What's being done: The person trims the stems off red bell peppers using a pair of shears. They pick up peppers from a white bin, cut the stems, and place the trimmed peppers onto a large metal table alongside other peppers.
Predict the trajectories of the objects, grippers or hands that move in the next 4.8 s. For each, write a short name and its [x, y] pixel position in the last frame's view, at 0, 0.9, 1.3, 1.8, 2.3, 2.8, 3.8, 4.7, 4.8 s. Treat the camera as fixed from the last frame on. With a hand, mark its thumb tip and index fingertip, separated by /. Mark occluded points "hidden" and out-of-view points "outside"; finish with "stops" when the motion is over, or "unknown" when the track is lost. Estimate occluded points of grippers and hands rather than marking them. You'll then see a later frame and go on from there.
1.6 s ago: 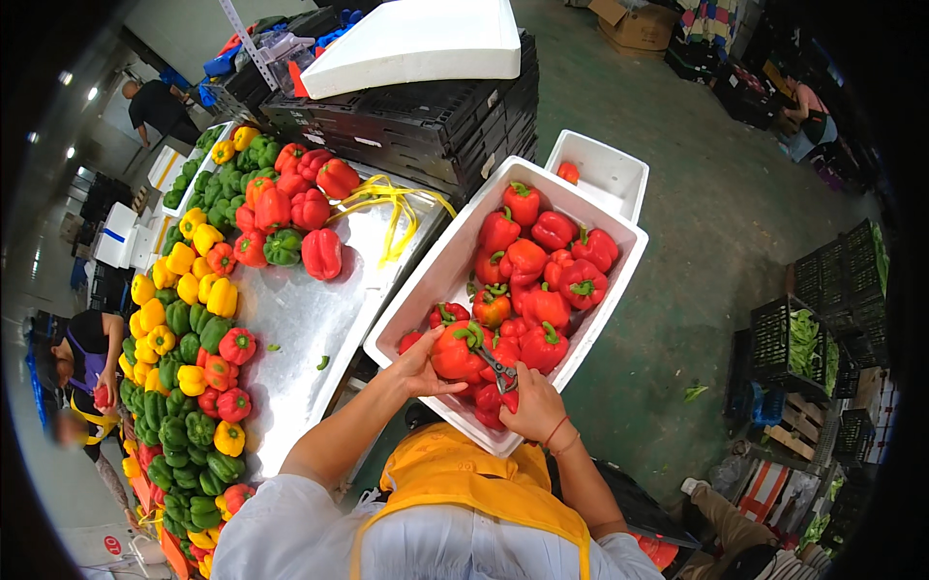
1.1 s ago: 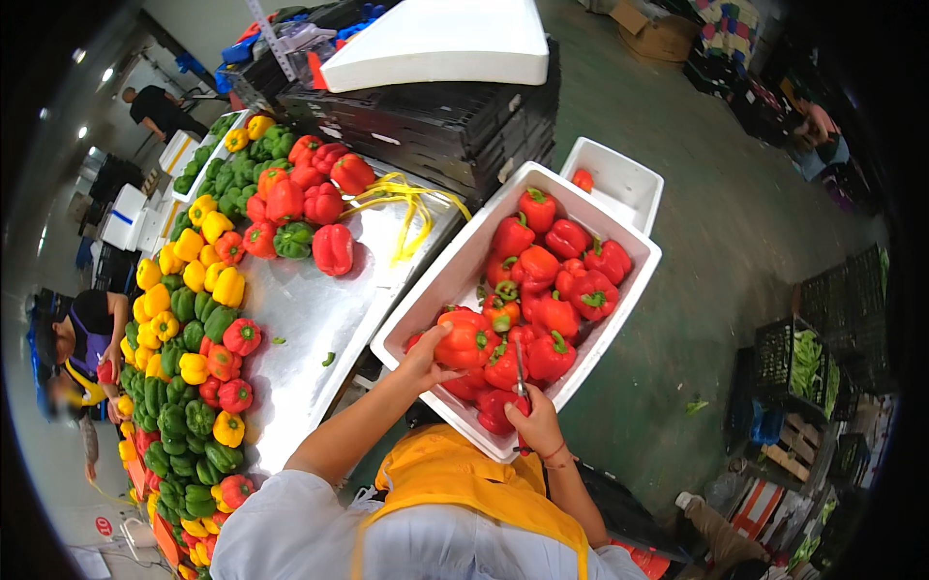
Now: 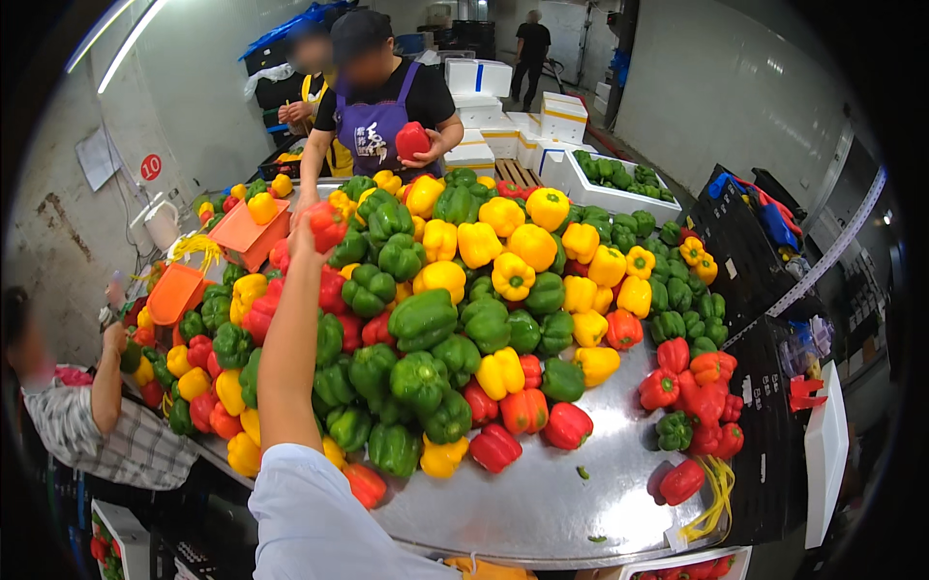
orange-red bell pepper with green patch: outside outside outside outside outside outside outside outside [665, 544]
left hand: [305, 210]/[306, 221] [390, 217]/[394, 212] outside/[635, 577] outside/[651, 556] outside outside outside [652, 577]/[663, 556] [660, 520]/[660, 519]

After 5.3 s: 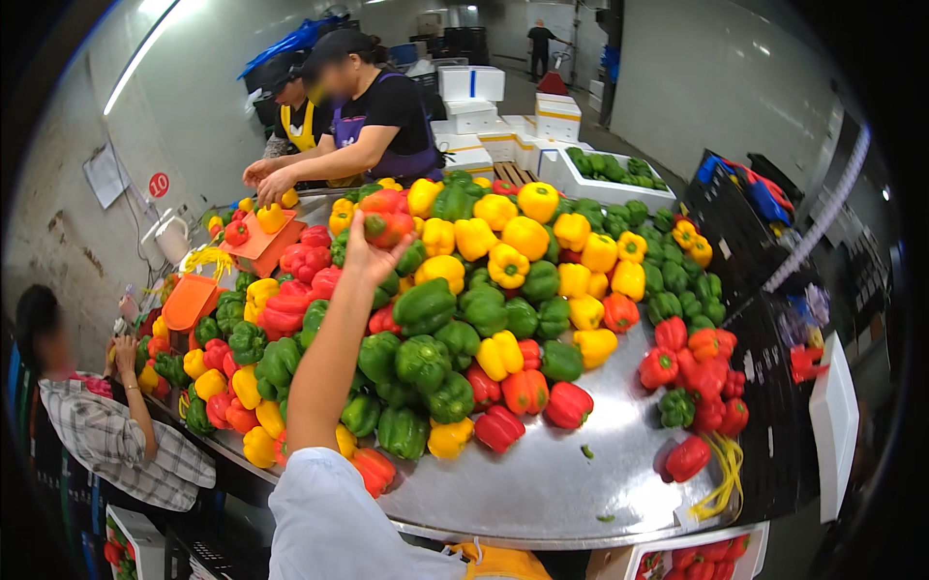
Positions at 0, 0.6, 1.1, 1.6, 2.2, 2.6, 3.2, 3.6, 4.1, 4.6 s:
orange-red bell pepper with green patch: [385, 217] [326, 228] hidden hidden hidden hidden hidden hidden hidden hidden
large red bell pepper with long stem: [698, 571] [698, 571] [698, 571] [698, 571] [695, 572] outside outside outside stops
left hand: [357, 209]/[385, 211] [340, 234]/[309, 229] [568, 259]/[572, 247] [679, 563]/[666, 562] [706, 565]/[693, 565] outside/[707, 573] outside/[702, 565] outside/[714, 560] outside/[717, 558] outside/[724, 562]

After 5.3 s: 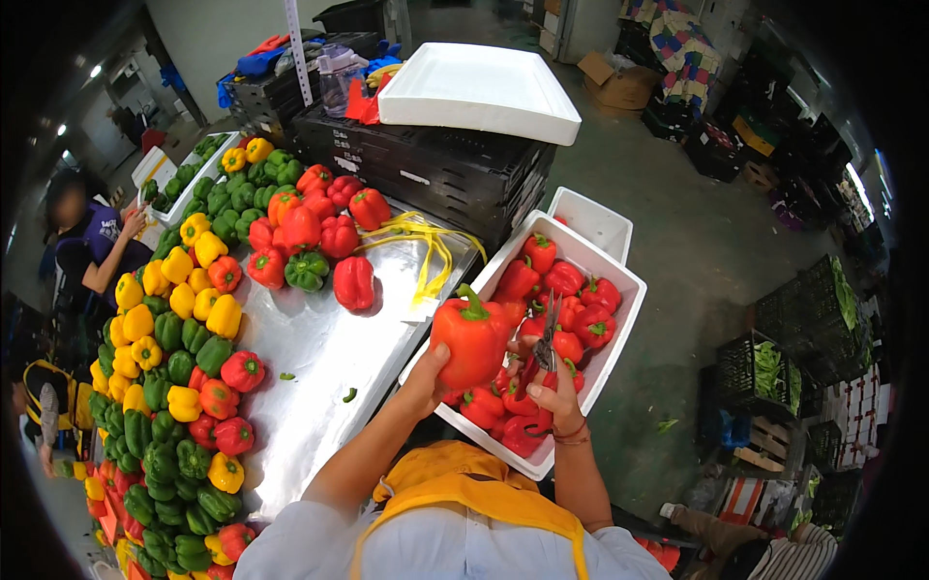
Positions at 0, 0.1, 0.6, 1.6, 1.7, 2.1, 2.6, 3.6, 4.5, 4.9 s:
red-handled shears: [546, 349] [539, 349] [519, 346] [458, 349] [457, 351] [451, 368] [474, 373] [541, 374] [506, 386] [487, 381]
large red bell pepper with long stem: [469, 341] [468, 341] [460, 335] [397, 332] [397, 331] [383, 332] [369, 328] [481, 347] [290, 356] [197, 405]
left hand: [450, 348]/[463, 329] [437, 336]/[470, 337] [403, 326]/[459, 321] [424, 374]/[365, 316] [415, 368]/[367, 317] [344, 335]/[385, 323] [344, 331]/[382, 314] [477, 376]/[461, 322] [317, 385]/[261, 349] [214, 425]/[180, 412]
right hand: [533, 390]/[527, 340] [525, 388]/[521, 340] [507, 379]/[502, 336] [453, 390]/[439, 348] [452, 392]/[437, 350] [449, 410]/[426, 362] [472, 406]/[457, 367] [530, 394]/[525, 362] [494, 403]/[488, 382] [477, 399]/[477, 386]

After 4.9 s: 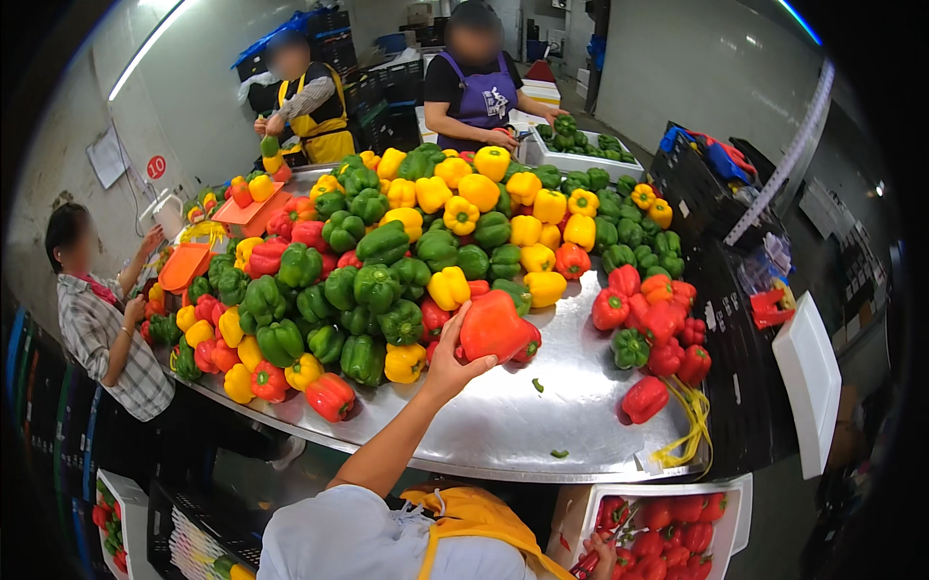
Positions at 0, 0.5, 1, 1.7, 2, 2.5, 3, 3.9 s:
large red bell pepper with long stem: [495, 328] [451, 301] [455, 302] [270, 192] [245, 179] [256, 164] [276, 165] [279, 169]
left hand: [494, 361]/[468, 305] [462, 337]/[439, 290] [465, 336]/[440, 295] [327, 223]/[302, 196] [309, 209]/[269, 182] [263, 174]/[288, 174] [275, 173]/[292, 173] [275, 175]/[296, 177]
right hand: [596, 542]/[602, 533] [594, 538]/[602, 532] [594, 537]/[600, 533] [594, 486]/[603, 481] [585, 451]/[596, 447] [579, 429]/[591, 425] stops

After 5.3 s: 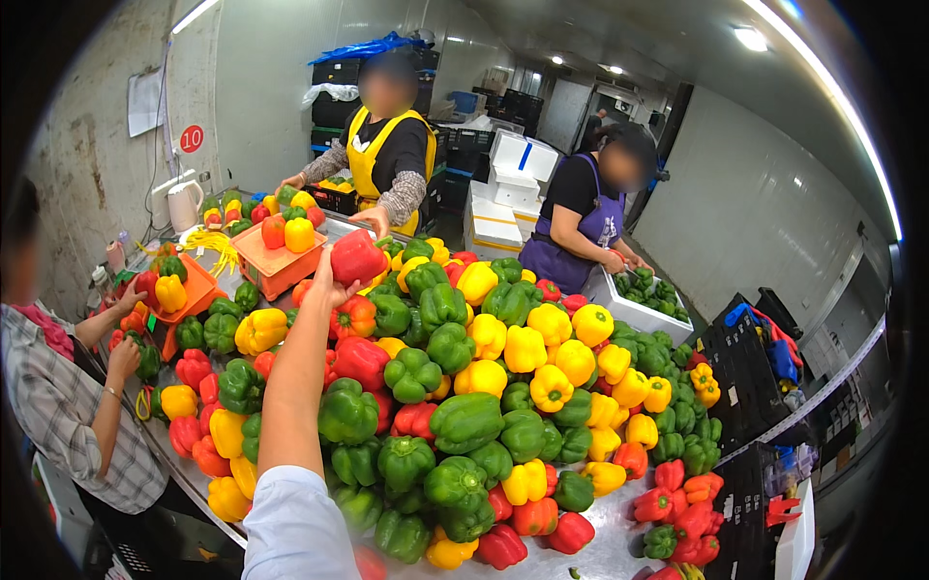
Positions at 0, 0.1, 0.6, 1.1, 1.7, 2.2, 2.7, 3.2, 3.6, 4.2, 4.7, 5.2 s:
large red bell pepper with long stem: [357, 258] [360, 253] [368, 207] stops
left hand: [331, 241]/[357, 251] [331, 238]/[356, 248] [353, 228]/[355, 239] [557, 363]/[550, 341] outside outside outside outside outside outside outside outside

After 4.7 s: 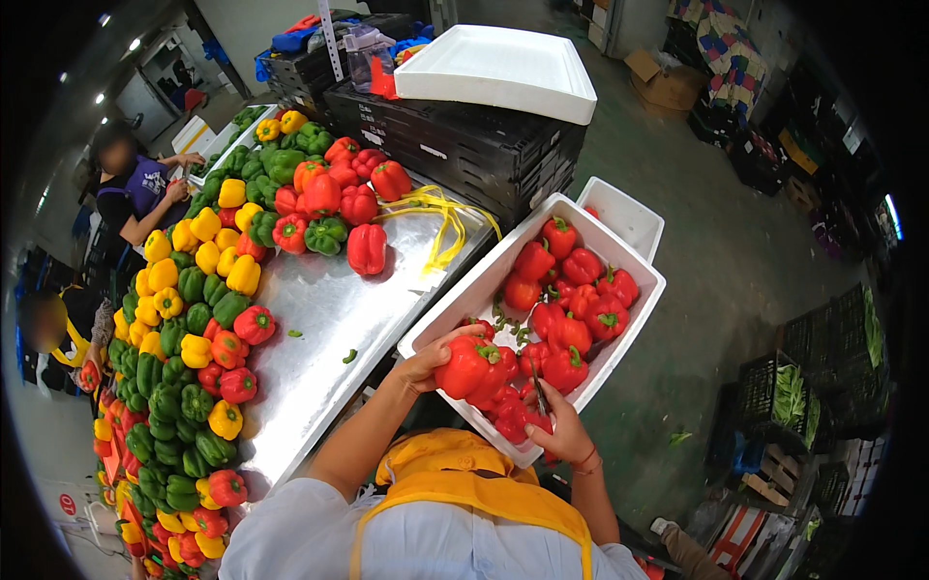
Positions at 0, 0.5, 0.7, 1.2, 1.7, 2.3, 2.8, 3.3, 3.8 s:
red-handled shears: [543, 406] [524, 395] [523, 396] [521, 408] [540, 413] hidden hidden [524, 400] [562, 434]
lobed red bell pepper: [469, 367] [467, 382] [469, 384] [474, 384] [465, 367] [170, 349] [119, 400] hidden hidden
left hand: [445, 350]/[486, 331] [449, 334]/[497, 361] [457, 335]/[502, 361] [469, 343]/[502, 369] [444, 335]/[484, 352] [151, 350]/[166, 337] [107, 395]/[116, 410] [105, 354]/[100, 357] [517, 381]/[525, 342]
right hand: [529, 429]/[533, 382] [533, 423]/[529, 376] [531, 424]/[527, 378] [518, 431]/[521, 396] [528, 420]/[529, 394] [502, 409]/[516, 384] [506, 409]/[515, 395] [507, 408]/[528, 391] [545, 441]/[554, 421]

